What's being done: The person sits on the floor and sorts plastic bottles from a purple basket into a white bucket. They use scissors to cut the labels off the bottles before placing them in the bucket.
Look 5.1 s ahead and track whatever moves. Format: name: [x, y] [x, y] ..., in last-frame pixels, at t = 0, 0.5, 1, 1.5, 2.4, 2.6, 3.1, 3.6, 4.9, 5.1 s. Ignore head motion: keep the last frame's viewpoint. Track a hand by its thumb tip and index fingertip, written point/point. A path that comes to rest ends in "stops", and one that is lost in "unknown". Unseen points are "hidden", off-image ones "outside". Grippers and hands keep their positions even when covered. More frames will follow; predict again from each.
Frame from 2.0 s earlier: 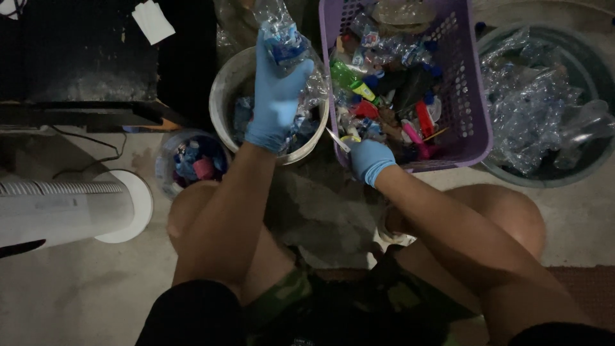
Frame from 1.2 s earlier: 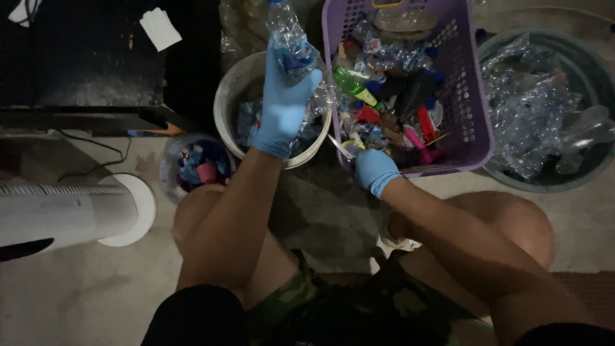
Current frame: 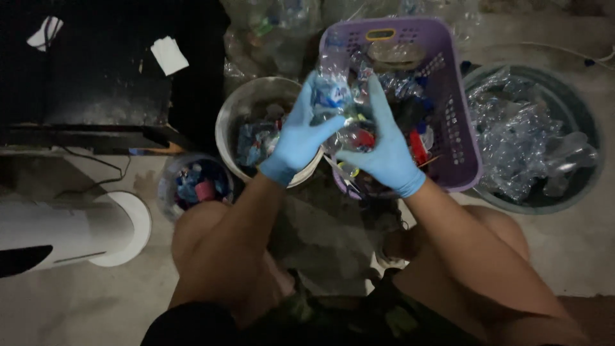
clear plastic water bottle: [338, 101] [355, 98] [348, 119] [352, 110] [359, 109] [359, 112] [364, 112] [358, 117] [383, 100] [382, 97]
blue bottle label: [332, 94] [351, 106] [342, 103] [339, 113] [338, 109] [337, 114] [338, 114] [331, 116] [292, 107] hidden
left hand: [343, 123]/[311, 77] [351, 120]/[344, 102] [327, 102]/[325, 103] [329, 107]/[328, 98] [337, 112]/[332, 111] [335, 114]/[333, 110] [335, 111]/[334, 106] [316, 107]/[320, 108] [298, 109]/[301, 105] [279, 115]/[282, 118]
right hand: [335, 151]/[379, 76] [343, 137]/[368, 80] [337, 142]/[355, 98] [334, 152]/[360, 99] [349, 134]/[367, 101] [355, 136]/[364, 101] [372, 129]/[367, 94] [371, 128]/[367, 91] [403, 106]/[401, 75] [396, 104]/[397, 72]

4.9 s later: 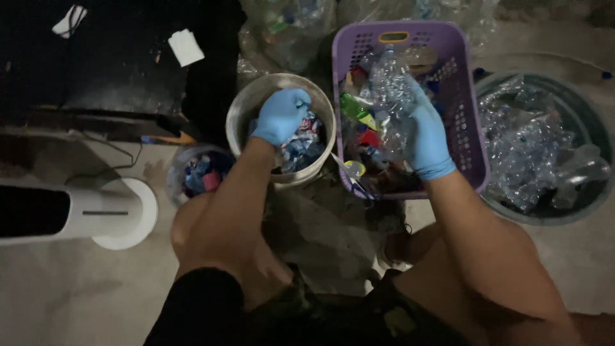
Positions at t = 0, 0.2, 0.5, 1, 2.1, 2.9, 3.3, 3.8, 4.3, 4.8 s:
clear plastic water bottle: [392, 101] [391, 98] [381, 103] [379, 108] [347, 137] [354, 120] [348, 128] [346, 118] [342, 118] [390, 85]
left hand: [308, 107]/[310, 103] [288, 112]/[291, 115] [291, 148]/[296, 134] [312, 96]/[310, 85] [360, 73]/[365, 79] [341, 76]/[367, 64] [362, 88]/[375, 76] [351, 82]/[344, 76] [343, 94]/[337, 89] [324, 84]/[324, 74]
right hand: [411, 109]/[411, 77] [404, 105]/[407, 74] [397, 117]/[400, 89] [384, 110]/[373, 94] [348, 144]/[329, 150] [346, 136]/[345, 138] [346, 131]/[331, 152] [340, 125]/[346, 119] [344, 139]/[350, 137] [385, 116]/[392, 110]

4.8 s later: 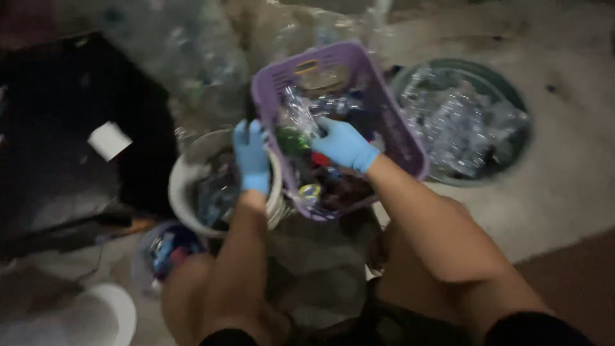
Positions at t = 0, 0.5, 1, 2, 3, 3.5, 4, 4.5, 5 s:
clear plastic water bottle: [303, 115] [445, 66] [451, 125] hidden hidden hidden hidden hidden hidden
plastic cup with orange label: hidden hidden hidden hidden hidden [338, 186] [325, 137] [296, 138] [258, 149]
left hand: [251, 130]/[249, 121] [283, 158]/[265, 153] [285, 154]/[260, 147] [288, 153]/[271, 150] [287, 152]/[264, 148] [286, 153]/[264, 150] [268, 154]/[254, 150] [242, 153]/[238, 141] [239, 127]/[234, 104]
right hand: [308, 143]/[314, 135] [430, 87]/[424, 81] [462, 128]/[470, 136] [367, 121]/[367, 108] [343, 197]/[352, 196] [350, 182]/[348, 175] [337, 153]/[339, 133] [301, 167]/[290, 133] [265, 171]/[254, 138]

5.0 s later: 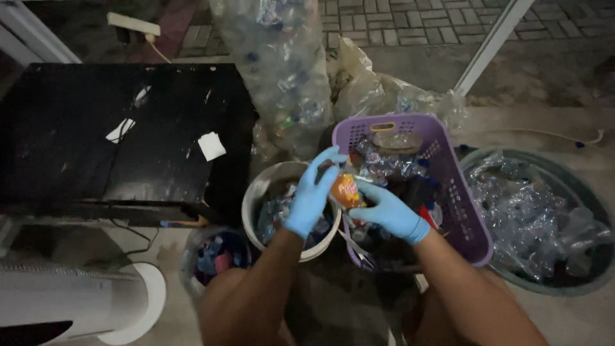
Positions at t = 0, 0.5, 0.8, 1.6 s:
left hand: [339, 168]/[339, 148] [340, 170]/[334, 182] [338, 173]/[338, 156] [338, 180]/[344, 172]
right hand: [347, 211]/[344, 180] [349, 214]/[347, 206] [347, 218]/[344, 204] [356, 214]/[349, 189]

